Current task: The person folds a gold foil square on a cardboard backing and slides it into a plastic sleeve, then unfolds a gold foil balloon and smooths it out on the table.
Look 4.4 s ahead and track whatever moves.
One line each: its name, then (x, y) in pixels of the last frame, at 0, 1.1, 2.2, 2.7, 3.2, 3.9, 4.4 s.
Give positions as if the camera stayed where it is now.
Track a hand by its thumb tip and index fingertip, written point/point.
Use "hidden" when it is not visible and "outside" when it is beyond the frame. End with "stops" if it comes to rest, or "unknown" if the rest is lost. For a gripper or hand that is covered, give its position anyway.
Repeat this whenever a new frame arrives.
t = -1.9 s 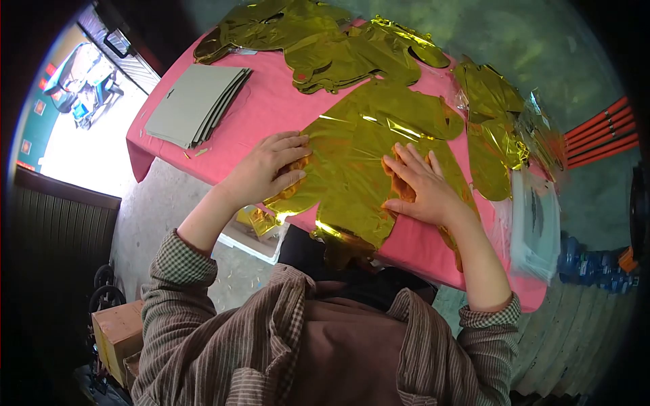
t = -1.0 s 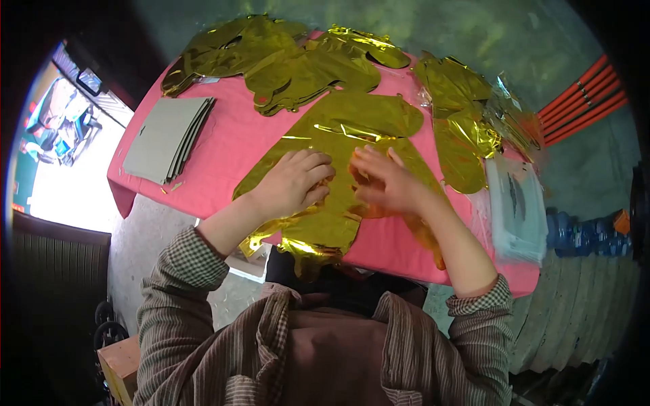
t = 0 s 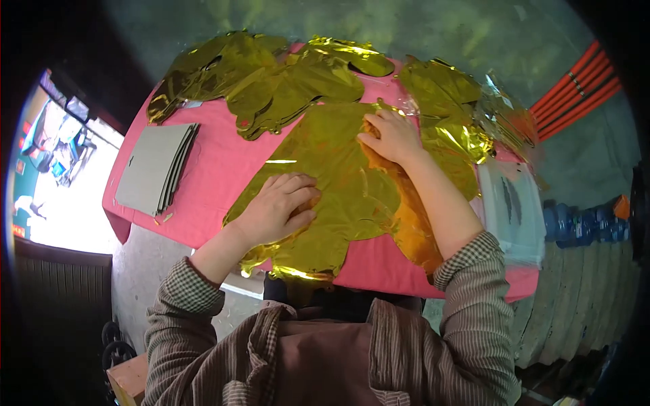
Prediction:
gold foil letter balloon: (333, 175) (354, 179) (346, 164) stops
gold foil letter balloon: (447, 114) (459, 125) (465, 132) (463, 130) (461, 132) (461, 128) (465, 135)
left hand: (309, 215)/(316, 197) (318, 214)/(323, 188) (459, 177)/(453, 168) (455, 168)/(444, 168) (450, 158)/(443, 166) (454, 167)/(444, 169) (450, 124)/(442, 132)
right hand: (361, 136)/(369, 119) (458, 203)/(458, 183) (462, 180)/(467, 179) (475, 177)/(481, 163) (472, 193)/(472, 192) (469, 179)/(474, 167) (477, 190)/(479, 187)

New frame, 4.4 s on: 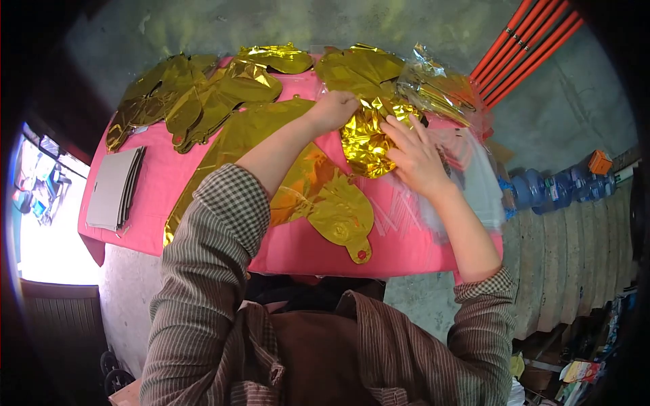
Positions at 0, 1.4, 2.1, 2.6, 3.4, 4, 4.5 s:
gold foil letter balloon: (370, 107) (189, 46) (211, 117) (242, 189) (240, 183) (233, 183) (232, 190)
right hand: (397, 160)/(397, 155) (346, 103)/(353, 78) unknown

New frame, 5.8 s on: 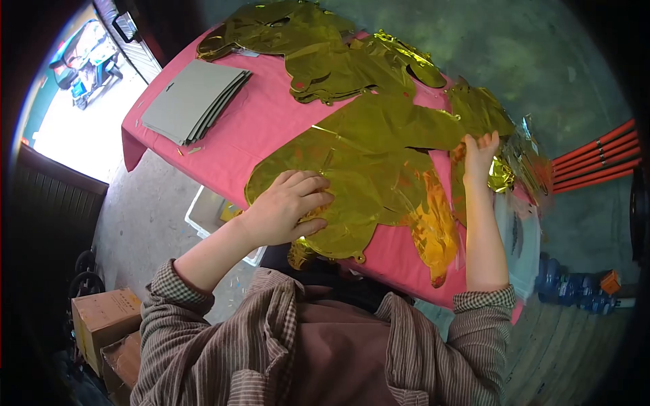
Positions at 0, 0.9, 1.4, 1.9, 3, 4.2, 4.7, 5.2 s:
gold foil letter balloon: (366, 162) (349, 168) (340, 171) (343, 169) (351, 165) (341, 163) (338, 169) (350, 160)
left hand: (323, 224)/(329, 199) (288, 187)/(289, 176) (295, 240)/(284, 227) (324, 248)/(323, 239) (319, 251)/(315, 238) (340, 258)/(341, 242) (311, 250)/(310, 244) (312, 183)/(320, 176)
right hand: (463, 134)/(472, 127) (339, 168)/(344, 134) unknown

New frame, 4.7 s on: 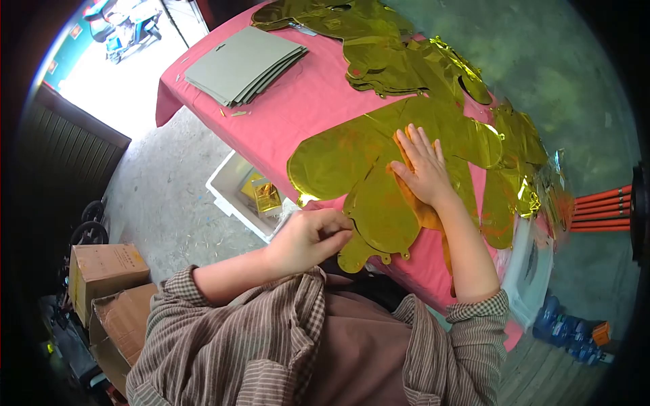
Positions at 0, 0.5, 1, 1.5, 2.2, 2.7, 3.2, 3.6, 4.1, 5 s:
gold foil letter balloon: (391, 160) (401, 155) (404, 154) (404, 154) (401, 154) (399, 153) (419, 151) (431, 148) (441, 151) (425, 166)
left hand: (348, 236)/(348, 230) (360, 169)/(369, 164) (362, 174)/(368, 169) (362, 174)/(371, 167) (356, 172)/(362, 165) (364, 149)/(367, 130) (419, 123)/(425, 122) (423, 121)/(424, 121) (423, 135)/(430, 123) (422, 134)/(430, 122)

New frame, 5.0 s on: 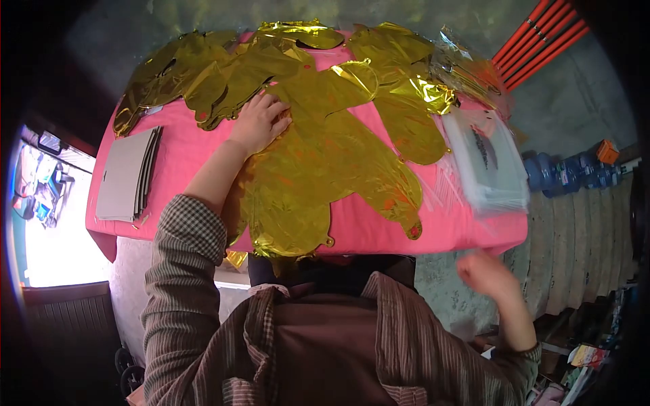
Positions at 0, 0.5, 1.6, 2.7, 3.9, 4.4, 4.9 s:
gold foil letter balloon: (310, 144) (312, 143) (302, 141) (325, 144) (292, 148) stops
left hand: (286, 120)/(286, 105) (292, 126)/(286, 106) (294, 128)/(286, 104) (313, 139)/(316, 128) (313, 147)/(317, 126) (313, 146)/(315, 128) (300, 136)/(304, 116)
right hand: (461, 271)/(466, 271) (411, 181)/(413, 170) (315, 149)/(315, 120) (368, 139)/(381, 129) (324, 123)/(327, 109) (293, 119)/(295, 96) (316, 89)/(320, 75)

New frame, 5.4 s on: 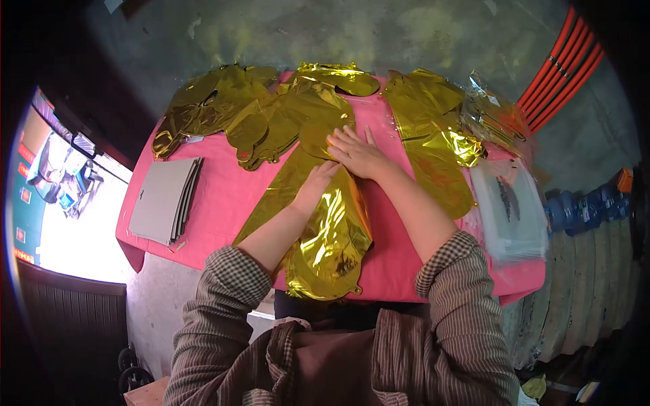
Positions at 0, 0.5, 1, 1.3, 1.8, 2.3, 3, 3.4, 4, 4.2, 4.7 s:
gold foil letter balloon: (330, 193) (331, 197) (332, 201) (330, 202) (328, 205) (322, 205) (317, 206) (318, 207) (320, 202) (321, 201) (323, 206)
left hand: (333, 182)/(341, 164) (333, 183)/(345, 166) (333, 183)/(345, 167) (328, 181)/(341, 162) (330, 180)/(344, 160) (346, 199)/(346, 156) (349, 193)/(348, 156) (345, 193)/(349, 155) (310, 155)/(314, 140) (344, 164)/(352, 148) (346, 171)/(353, 154)
right hand: (330, 149)/(330, 133) (368, 146)/(373, 133) (361, 205)/(371, 173) unknown

